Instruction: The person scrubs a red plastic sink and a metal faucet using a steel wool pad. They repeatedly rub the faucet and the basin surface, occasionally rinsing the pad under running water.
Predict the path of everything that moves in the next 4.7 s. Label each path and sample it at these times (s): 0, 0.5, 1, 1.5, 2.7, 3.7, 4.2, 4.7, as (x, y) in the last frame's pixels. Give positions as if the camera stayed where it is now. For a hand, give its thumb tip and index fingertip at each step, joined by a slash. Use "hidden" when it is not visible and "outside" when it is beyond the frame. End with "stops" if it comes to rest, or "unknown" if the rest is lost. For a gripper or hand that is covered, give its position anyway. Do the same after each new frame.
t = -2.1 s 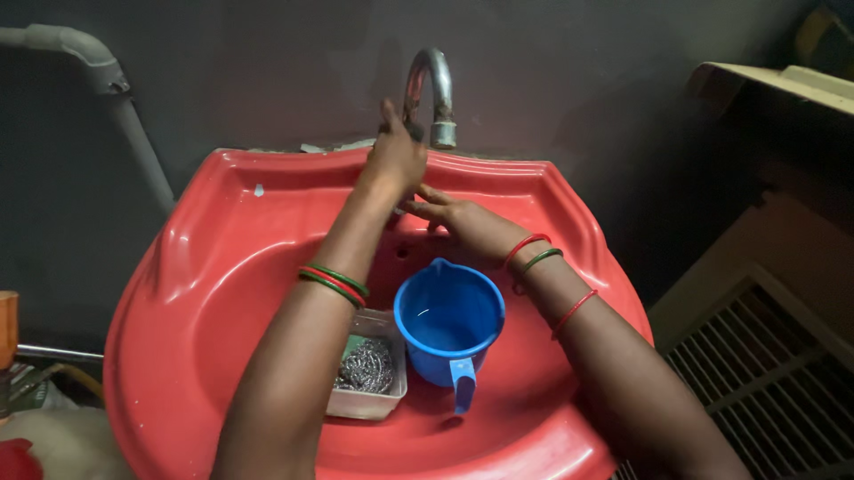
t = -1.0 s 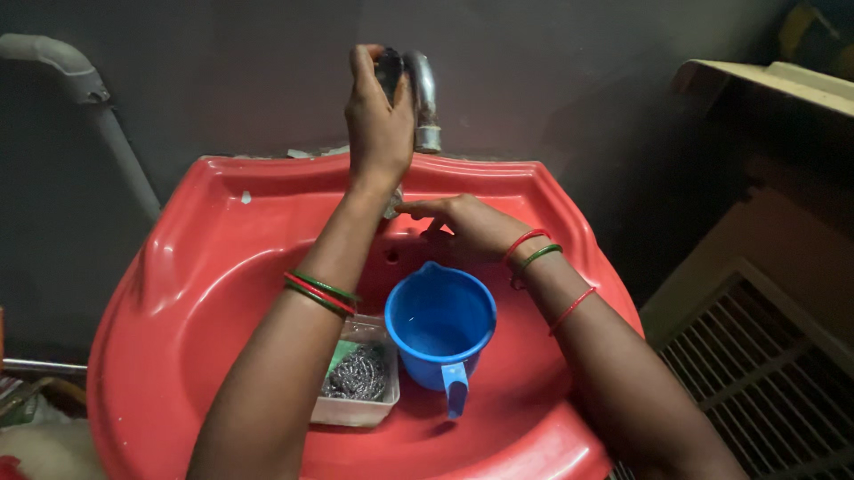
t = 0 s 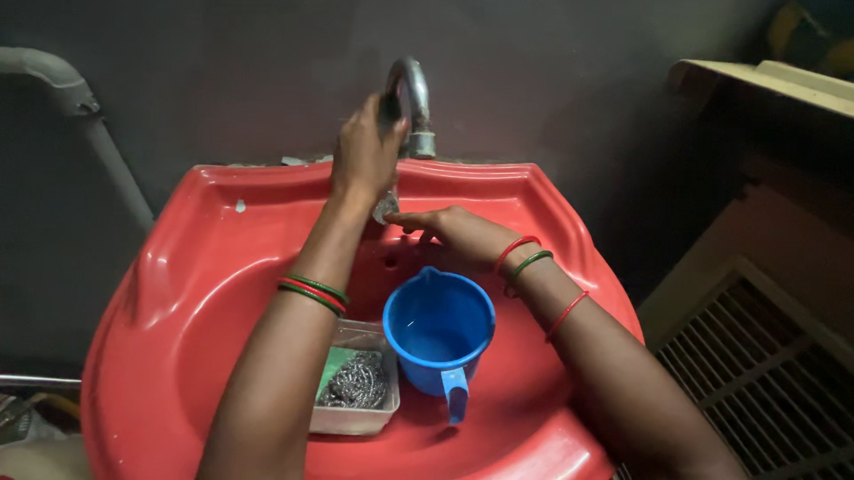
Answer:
dark scouring pad: (388, 112) (393, 130) (398, 103) (391, 161) (411, 119) (417, 117) (416, 107) (406, 112)
left hand: (404, 123)/(389, 101) (405, 143)/(386, 139) (410, 118)/(387, 80) (391, 181)/(379, 178) (409, 151)/(414, 131) (408, 153)/(409, 149) (409, 148)/(408, 146) (404, 151)/(388, 116)
right hand: (424, 255)/(380, 214) (429, 260)/(381, 216) (430, 260)/(378, 217) (430, 254)/(388, 215) (427, 144)/(413, 106) (426, 136)/(409, 91) (429, 128)/(408, 91) (411, 133)/(404, 93)

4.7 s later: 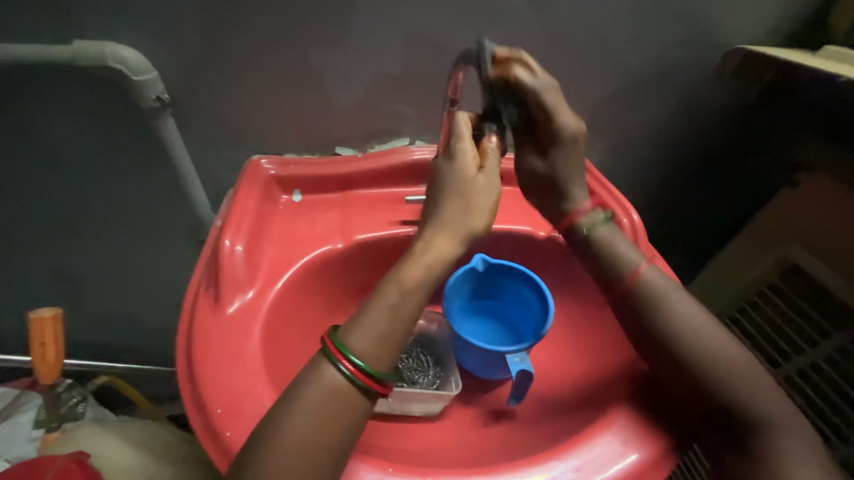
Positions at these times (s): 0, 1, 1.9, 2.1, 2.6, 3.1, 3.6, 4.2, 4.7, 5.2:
dark scouring pad: (498, 91) (515, 114) (514, 126) (510, 102) (523, 86) (510, 103) (509, 88) (493, 73) (493, 88) (505, 121)
left hand: (492, 130)/(475, 96) (492, 130)/(485, 129) (487, 136)/(479, 105) (492, 134)/(485, 123) (493, 121)/(485, 116) (496, 122)/(487, 82) (488, 121)/(483, 117) stops
right hand: (499, 112)/(500, 72) (511, 128)/(508, 93) (501, 124)/(489, 99) (518, 116)/(507, 70) (526, 107)/(530, 57) (525, 125)/(506, 78) (514, 107)/(506, 62) (498, 114)/(483, 82) (503, 128)/(486, 113) (519, 131)/(502, 100)

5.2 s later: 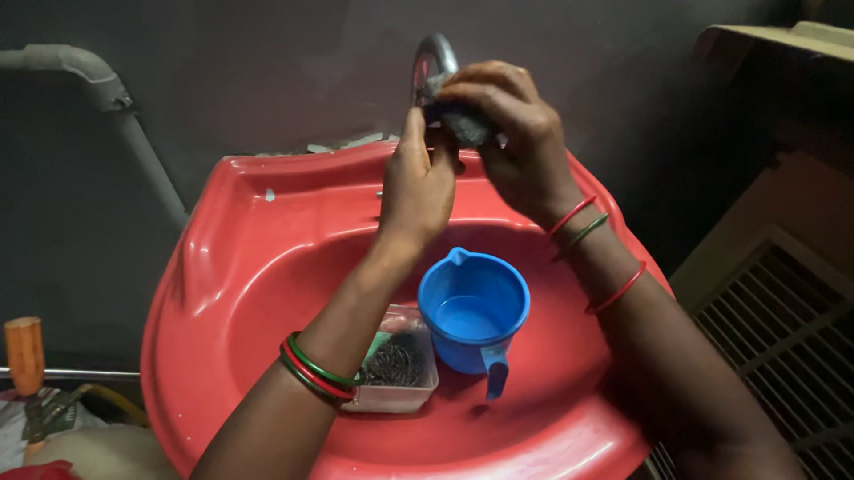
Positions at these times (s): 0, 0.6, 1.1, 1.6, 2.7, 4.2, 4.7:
dark scouring pad: (462, 120) (462, 130) (495, 111) (456, 140) (505, 104) (472, 132) (485, 131)
right hand: (478, 129)/(455, 99) (480, 124)/(457, 104) (478, 109)/(465, 85) (469, 131)/(448, 111) (496, 95)/(478, 71) (481, 135)/(449, 105) (483, 124)/(455, 97)

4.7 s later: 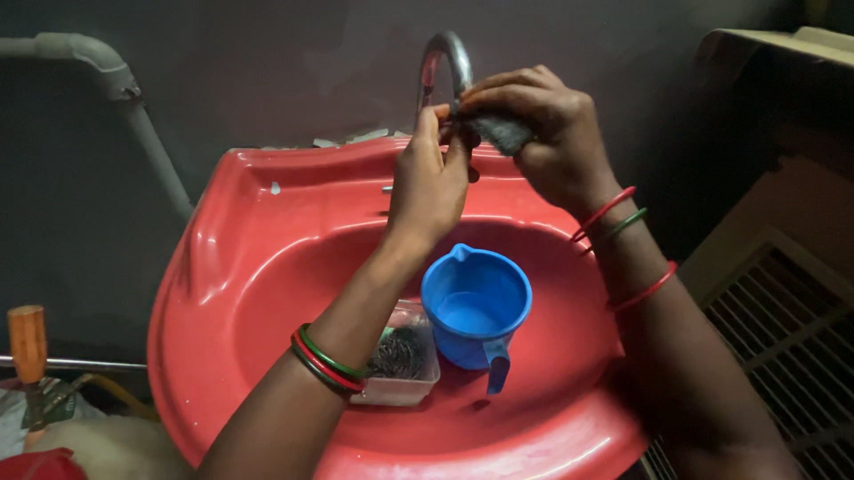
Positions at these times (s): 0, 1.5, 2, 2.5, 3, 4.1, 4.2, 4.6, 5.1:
dark scouring pad: (498, 131) (505, 128) (513, 119) (514, 106) (510, 112) (480, 95) (477, 133) (492, 137) (481, 139)
left hand: (464, 126)/(462, 111) (461, 131)/(457, 118) (459, 129)/(455, 116) (461, 133)/(458, 123) (468, 134)/(463, 129) (465, 134)/(459, 117) stops
right hand: (496, 124)/(469, 97) (500, 123)/(473, 99) (501, 112)/(481, 88) (501, 97)/(489, 70) (490, 101)/(484, 85) (490, 103)/(471, 64) (470, 131)/(463, 97) (469, 130)/(468, 102) (459, 145)/(463, 105)

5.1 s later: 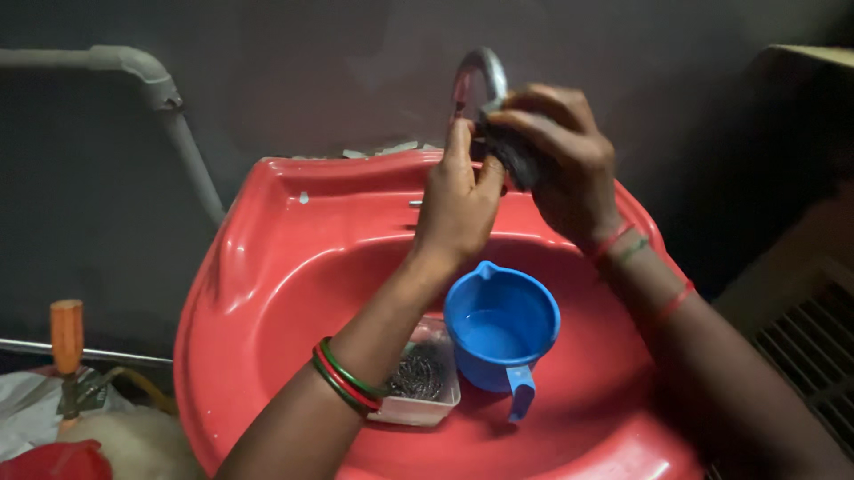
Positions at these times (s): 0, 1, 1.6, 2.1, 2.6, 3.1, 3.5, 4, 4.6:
dark scouring pad: (514, 151) (524, 124) (505, 139) (516, 134) (517, 88) (535, 121) (536, 110) (526, 140) (523, 101)
left hand: (495, 152)/(489, 126) (501, 147)/(493, 133) (492, 149)/(482, 117) (497, 142)/(487, 116) (498, 141)/(490, 135) (502, 139)/(493, 138) (497, 139)/(491, 138) (495, 124)/(491, 133) (496, 124)/(483, 135)
right hand: (490, 155)/(497, 114) (513, 115)/(509, 85) (494, 139)/(495, 100) (502, 130)/(501, 98) (529, 97)/(506, 51) (523, 120)/(517, 87) (520, 128)/(518, 73) (510, 143)/(511, 98) (510, 106)/(512, 61)

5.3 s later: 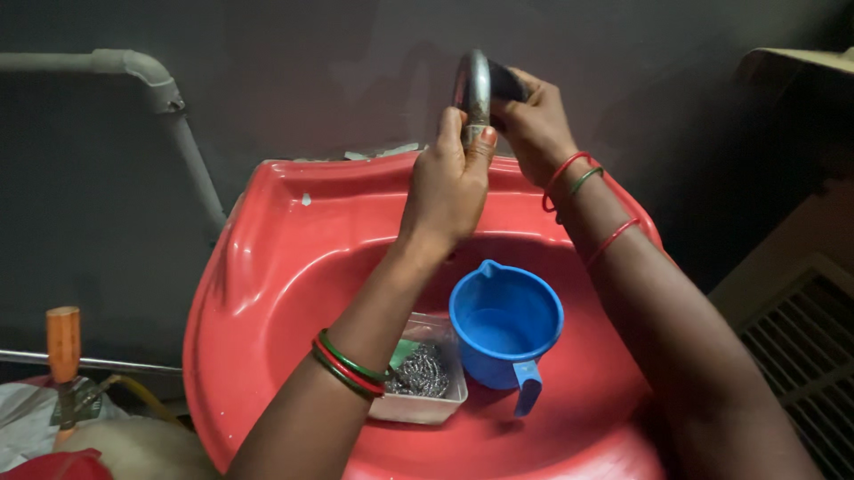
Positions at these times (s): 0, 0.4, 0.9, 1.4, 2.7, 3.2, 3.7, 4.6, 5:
dark scouring pad: (504, 85) (503, 95) (508, 88) (500, 132) (502, 135) (517, 66) (500, 121) (507, 140) (513, 66)
right hand: (479, 97)/(472, 79) (478, 111)/(474, 102) (484, 101)/(479, 101) (471, 137)/(465, 137) (475, 129)/(468, 127) (497, 74)/(497, 37) (503, 127)/(502, 98) (502, 134)/(503, 109) (494, 63)/(491, 41)

